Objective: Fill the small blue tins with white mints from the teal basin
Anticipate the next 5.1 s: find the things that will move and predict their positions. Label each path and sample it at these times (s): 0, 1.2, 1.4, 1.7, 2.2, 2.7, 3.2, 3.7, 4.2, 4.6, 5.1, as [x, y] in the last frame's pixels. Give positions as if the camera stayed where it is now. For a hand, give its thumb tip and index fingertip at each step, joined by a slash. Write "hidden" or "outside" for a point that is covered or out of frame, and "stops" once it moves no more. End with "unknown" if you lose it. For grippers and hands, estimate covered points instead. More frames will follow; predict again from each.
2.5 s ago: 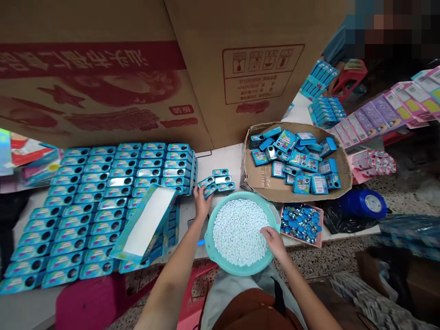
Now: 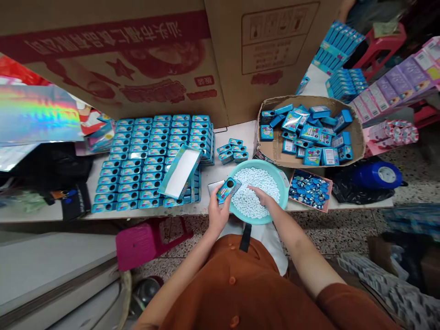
small blue tin: [228, 190] [251, 203] [253, 203] [253, 203] [255, 201] [255, 198] [256, 198] [257, 200] [242, 190] [225, 176] [235, 187]
left hand: [230, 196]/[222, 186] [254, 207]/[256, 197] [254, 207]/[256, 196] [255, 206]/[256, 196] [258, 205]/[258, 194] [258, 203]/[257, 192] [259, 203]/[258, 192] [261, 205]/[259, 194] [243, 195]/[237, 186] [227, 182]/[220, 174] [236, 191]/[232, 184]
right hand: [248, 187]/[245, 193] [279, 179]/[273, 188] [279, 180]/[273, 190] [279, 179]/[272, 189] [280, 179]/[276, 184] [278, 179]/[273, 185] [282, 179]/[273, 190] [279, 183]/[270, 192] [294, 179]/[285, 185] [264, 185]/[263, 184] [247, 187]/[249, 190]

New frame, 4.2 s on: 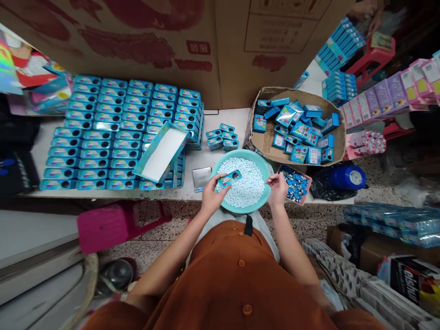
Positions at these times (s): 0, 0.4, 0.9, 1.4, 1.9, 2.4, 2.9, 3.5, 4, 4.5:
small blue tin: [230, 180] [212, 166] [220, 179] [229, 184] [236, 182] [236, 185] [233, 180] [207, 155] [219, 147] [216, 147]
left hand: [229, 184]/[225, 175] [214, 169]/[207, 161] [223, 180]/[219, 172] [229, 185]/[229, 177] [235, 187]/[235, 178] [234, 190]/[235, 181] [231, 184]/[232, 175] [208, 158]/[205, 151] [232, 148]/[226, 139] unknown
right hand: [281, 173]/[272, 178] [251, 176]/[250, 175] [234, 177]/[235, 179] [260, 161]/[256, 165] [259, 164]/[251, 173] [265, 166]/[258, 178] [269, 174]/[266, 182] [254, 181]/[252, 184] [254, 185]/[252, 187] [250, 187]/[249, 188]

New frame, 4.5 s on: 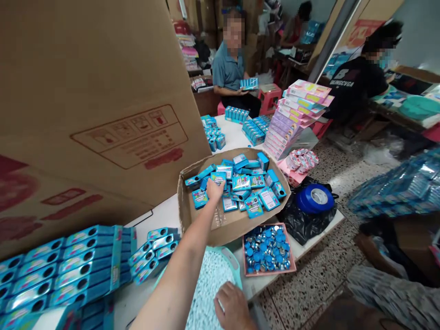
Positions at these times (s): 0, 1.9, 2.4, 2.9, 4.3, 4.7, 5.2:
handful of white mints: hidden hidden hidden hidden [193, 325] [190, 328] outside
right hand: [218, 300]/[217, 303] [194, 306]/[201, 298] [190, 303]/[192, 310] unknown

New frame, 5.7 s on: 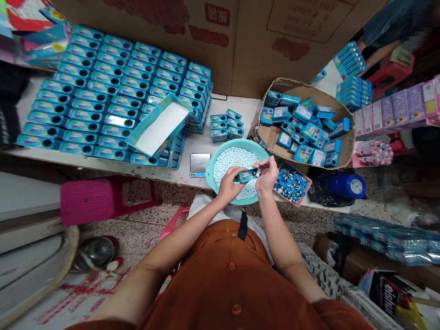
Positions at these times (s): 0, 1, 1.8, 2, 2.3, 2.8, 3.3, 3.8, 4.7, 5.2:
small blue tin: [248, 175] [203, 175] [210, 172] [208, 171] [215, 174] [233, 178] [240, 176] [243, 175] [239, 169] [239, 170]
handful of white mints: hidden hidden hidden hidden [243, 169] [254, 167] [257, 168] [261, 168] hidden hidden
left hand: [247, 180]/[247, 170] [207, 179]/[198, 172] [215, 175]/[206, 169] [213, 175]/[204, 169] [218, 179]/[212, 172] [235, 182]/[235, 172] [240, 180]/[242, 170] [243, 179]/[245, 169] [238, 175]/[237, 166] [236, 173]/[237, 166]
right hand: [273, 157]/[262, 165] [239, 154]/[239, 151] [227, 167]/[226, 171] [230, 165]/[227, 170] [247, 158]/[244, 162] [264, 154]/[258, 161] [268, 154]/[260, 161] [274, 156]/[264, 161] [268, 167]/[263, 167] [264, 169]/[261, 169]

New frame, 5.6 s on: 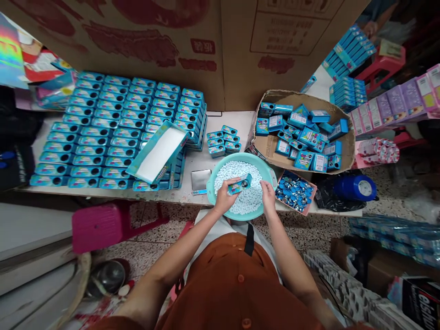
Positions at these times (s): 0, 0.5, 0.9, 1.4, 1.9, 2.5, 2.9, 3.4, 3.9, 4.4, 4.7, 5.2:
small blue tin: [239, 185] [203, 165] [215, 153] stops
small blue tin: [276, 123] [276, 123] [276, 123] [276, 123] [278, 121] [234, 175] [220, 198] [218, 195] [225, 193] [241, 196] [241, 193] [244, 195]
handful of white mints: hidden hidden hidden hidden hidden hidden hidden hidden [249, 186] [259, 186] stops
left hand: [241, 190]/[236, 182] [206, 170]/[200, 163] [214, 157]/[211, 149] [259, 140]/[260, 128] [274, 128]/[279, 117] [235, 179]/[229, 170] [217, 200]/[220, 194] [215, 193]/[212, 187] [227, 200]/[224, 188] [238, 202]/[243, 190] [241, 200]/[243, 188] [243, 200]/[247, 188]
right hand: [264, 182]/[261, 182] [263, 186]/[260, 186] [259, 189]/[257, 189] [256, 194]/[252, 194] [256, 194]/[253, 195] [251, 181]/[251, 178] [235, 173]/[237, 169] [228, 183]/[228, 184] [253, 173]/[249, 179] [271, 172]/[262, 178] stops

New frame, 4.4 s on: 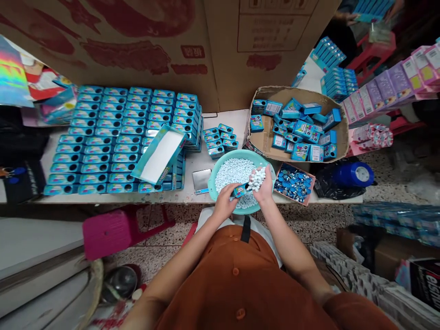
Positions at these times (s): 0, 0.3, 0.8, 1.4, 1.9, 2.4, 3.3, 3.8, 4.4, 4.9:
small blue tin: [241, 191] [240, 188] [244, 189] [247, 191] [248, 191] [235, 190] [224, 194] [237, 199] [237, 193] [234, 192]
handful of white mints: hidden hidden hidden hidden hidden hidden [243, 188] [251, 187] [257, 184] hidden
left hand: [239, 196]/[242, 185] [241, 194]/[242, 182] [243, 194]/[246, 183] [244, 196]/[249, 185] [247, 196]/[248, 185] [239, 195]/[235, 185] [228, 200]/[222, 190] [237, 203]/[237, 192] [238, 198]/[237, 189] [233, 197]/[233, 187]
right hand: [267, 165]/[259, 172] [266, 164]/[259, 172] [268, 165]/[260, 172] [270, 170]/[261, 179] [268, 170]/[261, 178] [266, 173]/[258, 177] [244, 177]/[242, 185] [261, 170]/[254, 180] [270, 167]/[265, 179] [261, 177]/[257, 179]

